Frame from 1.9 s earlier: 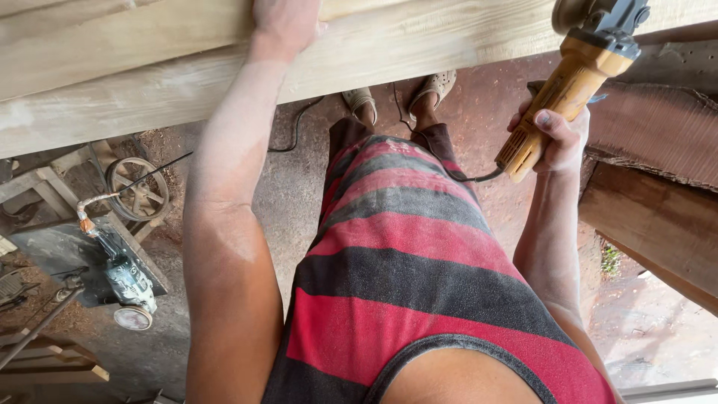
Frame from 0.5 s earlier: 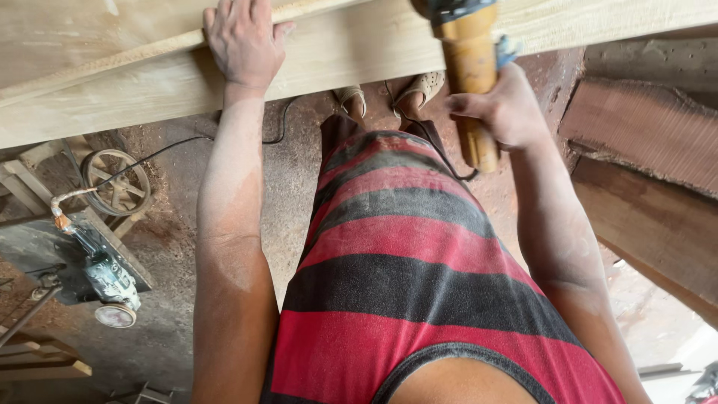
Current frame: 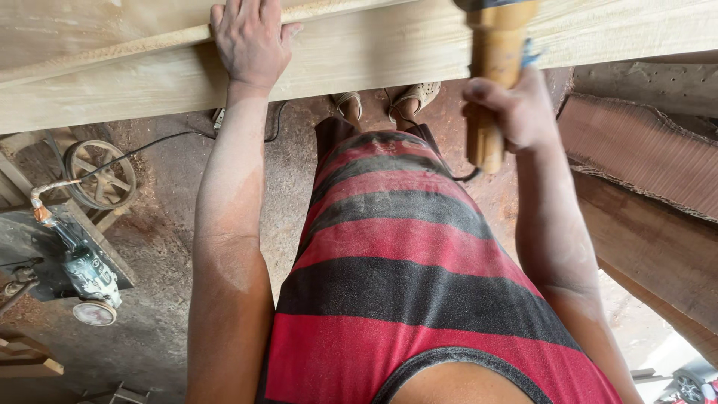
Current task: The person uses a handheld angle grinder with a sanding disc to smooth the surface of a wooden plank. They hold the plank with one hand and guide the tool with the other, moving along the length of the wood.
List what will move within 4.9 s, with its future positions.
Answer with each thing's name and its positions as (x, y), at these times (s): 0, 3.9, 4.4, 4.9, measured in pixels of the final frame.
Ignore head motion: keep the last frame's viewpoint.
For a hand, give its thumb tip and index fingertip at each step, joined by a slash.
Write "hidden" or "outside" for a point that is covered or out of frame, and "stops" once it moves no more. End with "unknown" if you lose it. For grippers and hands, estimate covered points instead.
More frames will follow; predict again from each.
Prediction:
yellow angle grinder: (496, 58) (596, 25) (601, 42) (526, 35)
long pale wooden plank: (196, 35) outside outside outside
left hand: (296, 24)/(271, 1) (242, 3)/outside unknown
right hand: (474, 86)/(476, 77) (570, 45)/(567, 33) (565, 78)/(567, 55) (509, 86)/(514, 62)

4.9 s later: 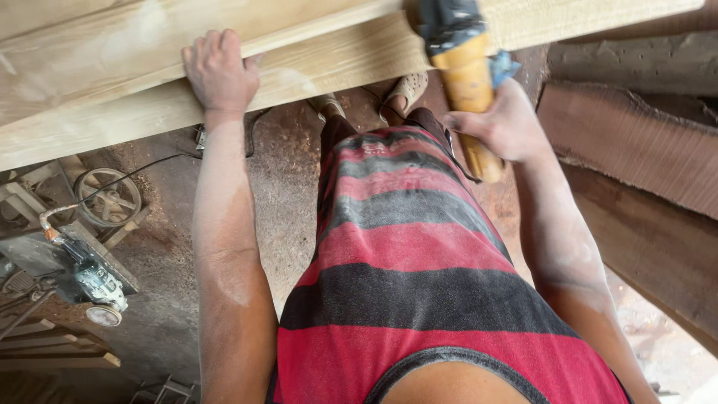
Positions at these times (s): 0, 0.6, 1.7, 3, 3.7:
yellow angle grinder: (464, 73) (577, 54) (652, 55) (623, 57) (575, 67)
long pale wooden plank: (264, 39) (294, 35) (324, 22) (319, 18) (289, 28)
left hand: (259, 51)/(235, 49) (248, 57)/(240, 55) (260, 62)/(229, 61) (253, 61)/(224, 60) (250, 54)/(220, 52)
right hand: (455, 123)/(459, 97) (552, 81)/(555, 65) (614, 77)/(611, 70) (590, 89)/(589, 79) (548, 97)/(549, 89)

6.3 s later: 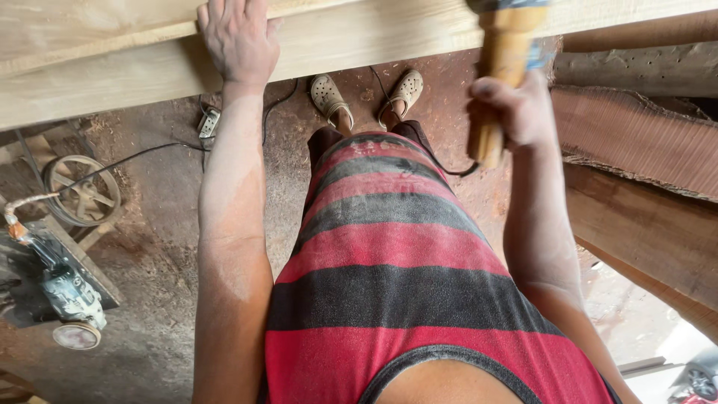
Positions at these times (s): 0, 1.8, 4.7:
yellow angle grinder: (504, 58) (505, 54) (469, 76)
long pale wooden plank: (185, 28) (182, 25) (264, 20)
right hand: (480, 83)/(480, 71) (485, 80)/(486, 66) (454, 110)/(456, 95)

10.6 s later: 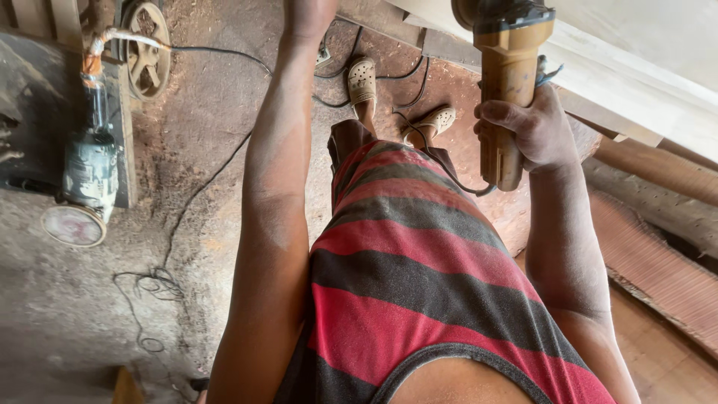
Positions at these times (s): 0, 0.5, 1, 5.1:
yellow angle grinder: (508, 76) (571, 120) (615, 156) (533, 139)
right hand: (487, 112)/(490, 86) (552, 142)/(547, 124) (593, 178)/(586, 158) (516, 169)/(515, 148)

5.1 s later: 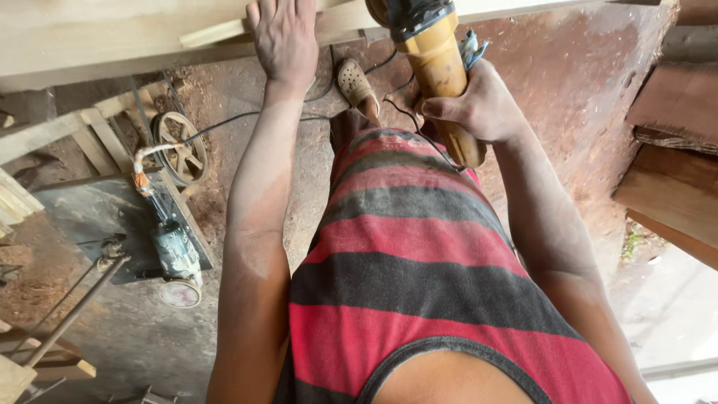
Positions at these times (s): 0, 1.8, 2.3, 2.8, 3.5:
yellow angle grinder: (438, 65) (671, 69) (633, 58) (480, 52) (560, 37)
long pale wooden plank: hidden hidden outside (285, 1) (237, 11)
right hand: (430, 112)/(428, 85) (641, 97)/(637, 75) (604, 94)/(597, 72) (473, 90)/(471, 61) (536, 61)/(534, 47)

